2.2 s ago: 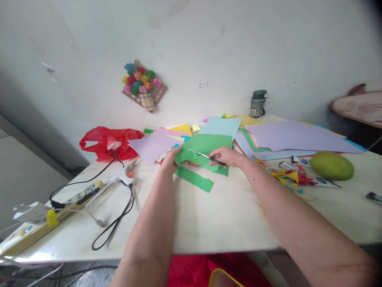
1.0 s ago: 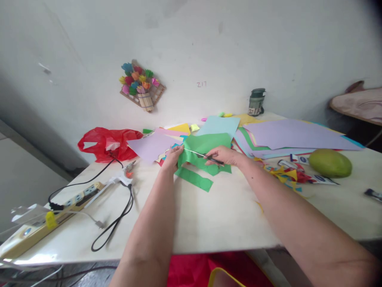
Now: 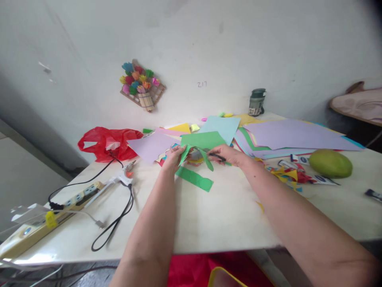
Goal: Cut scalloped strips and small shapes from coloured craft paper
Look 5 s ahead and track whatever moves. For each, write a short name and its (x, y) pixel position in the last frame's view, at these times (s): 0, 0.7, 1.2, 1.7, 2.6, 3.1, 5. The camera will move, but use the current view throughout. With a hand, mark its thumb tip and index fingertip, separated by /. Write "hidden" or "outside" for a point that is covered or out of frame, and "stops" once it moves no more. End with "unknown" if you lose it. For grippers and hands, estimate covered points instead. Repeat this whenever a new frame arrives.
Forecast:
right hand: (207, 159)/(205, 160) (203, 158)/(210, 161) (198, 157)/(204, 159) (198, 157)/(203, 159) (200, 158)/(207, 160) (203, 157)/(209, 159) (206, 158)/(215, 161)

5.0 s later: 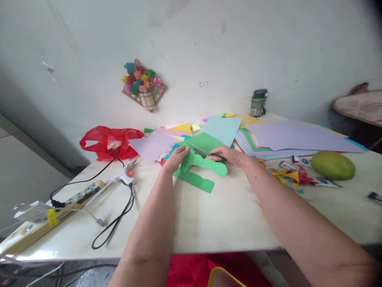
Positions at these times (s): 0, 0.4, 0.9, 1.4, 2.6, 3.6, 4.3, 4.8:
black-handled scissors: (211, 155) (210, 155) (210, 155) (211, 152) (212, 153) (215, 146) stops
green paper sheet: hidden (205, 143) (205, 142) (205, 142) (204, 142) (204, 144) (201, 146) (193, 142)
green scalloped paper cutout: hidden (202, 162) (202, 163) (201, 160) (196, 171) (198, 171) (201, 183) (201, 183)
right hand: (207, 158)/(215, 162) (205, 160)/(206, 160) (205, 159)/(203, 158) (206, 156)/(205, 157) (208, 158)/(206, 158) (212, 151)/(212, 152) stops

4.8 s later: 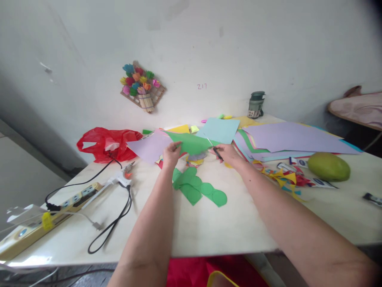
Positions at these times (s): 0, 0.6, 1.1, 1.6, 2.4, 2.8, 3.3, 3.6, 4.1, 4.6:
black-handled scissors: (215, 149) (213, 151) (209, 154) (209, 153) (213, 147) (214, 144) (217, 144) (214, 147) (210, 151) (209, 161)
green paper sheet: (192, 143) (160, 144) (158, 146) stops
green scalloped paper cutout: (200, 186) (200, 186) (200, 184) (200, 180) (189, 153) (191, 151) (193, 148) (196, 147) (191, 148) (192, 147)
left hand: (182, 147)/(181, 143) (159, 150)/(151, 147) (193, 170)/(186, 167) (196, 165)/(187, 163) (169, 140)/(178, 149) (167, 141)/(188, 150) (183, 154)/(181, 156) (185, 157)/(182, 157) (183, 152)/(182, 152) (182, 150)/(181, 151)
right hand: (207, 152)/(211, 152) (208, 154)/(209, 156) (206, 160)/(204, 156) (206, 157)/(204, 155) (205, 153)/(209, 146) (206, 148)/(210, 144) (208, 146)/(213, 143) unknown

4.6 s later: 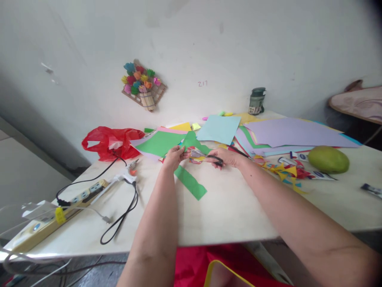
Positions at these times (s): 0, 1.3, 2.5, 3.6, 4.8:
black-handled scissors: (211, 157) (209, 155) (229, 131) (213, 145) (215, 142)
green scalloped paper cutout: (195, 143) (199, 144) (221, 159) (201, 152) (200, 147)
left hand: (185, 147)/(184, 148) (194, 150)/(192, 153) (217, 152)/(216, 149) (194, 153)/(189, 156) unknown
right hand: (203, 162)/(211, 163) (200, 158)/(208, 160) (220, 134)/(222, 134) (210, 149)/(211, 147) (211, 147)/(213, 143)

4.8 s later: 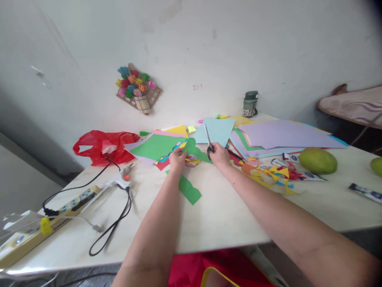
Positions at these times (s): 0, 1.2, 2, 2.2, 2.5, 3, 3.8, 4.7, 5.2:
black-handled scissors: (210, 145) (211, 145) (214, 147) (212, 147) (202, 152) (198, 158) stops
green scalloped paper cutout: (196, 150) (192, 148) (184, 149) (181, 147) (178, 145) (181, 144) (186, 145) (184, 151) (172, 150)
right hand: (206, 150)/(208, 146) (202, 147)/(208, 144) (206, 148)/(209, 147) (205, 148)/(207, 149) (198, 151)/(200, 157) (191, 157)/(196, 163) stops

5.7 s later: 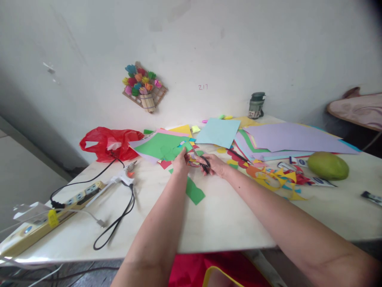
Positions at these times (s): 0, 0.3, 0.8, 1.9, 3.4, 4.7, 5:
black-handled scissors: (203, 160) (203, 160) (205, 158) (204, 158) (204, 159) (207, 157) (207, 154)
green scalloped paper cutout: (178, 150) (181, 149) (184, 146) (190, 145) (184, 148) stops
left hand: (185, 147)/(183, 151) (187, 147)/(186, 150) (181, 148)/(181, 150) (188, 147)/(188, 146) (178, 151)/(177, 151) (188, 146)/(182, 152) (186, 146)/(180, 153)
right hand: (193, 157)/(198, 164) (192, 159)/(199, 164) (195, 155)/(201, 160) (196, 154)/(199, 161) (194, 159)/(200, 162) (198, 155)/(204, 161) (202, 152)/(203, 159)

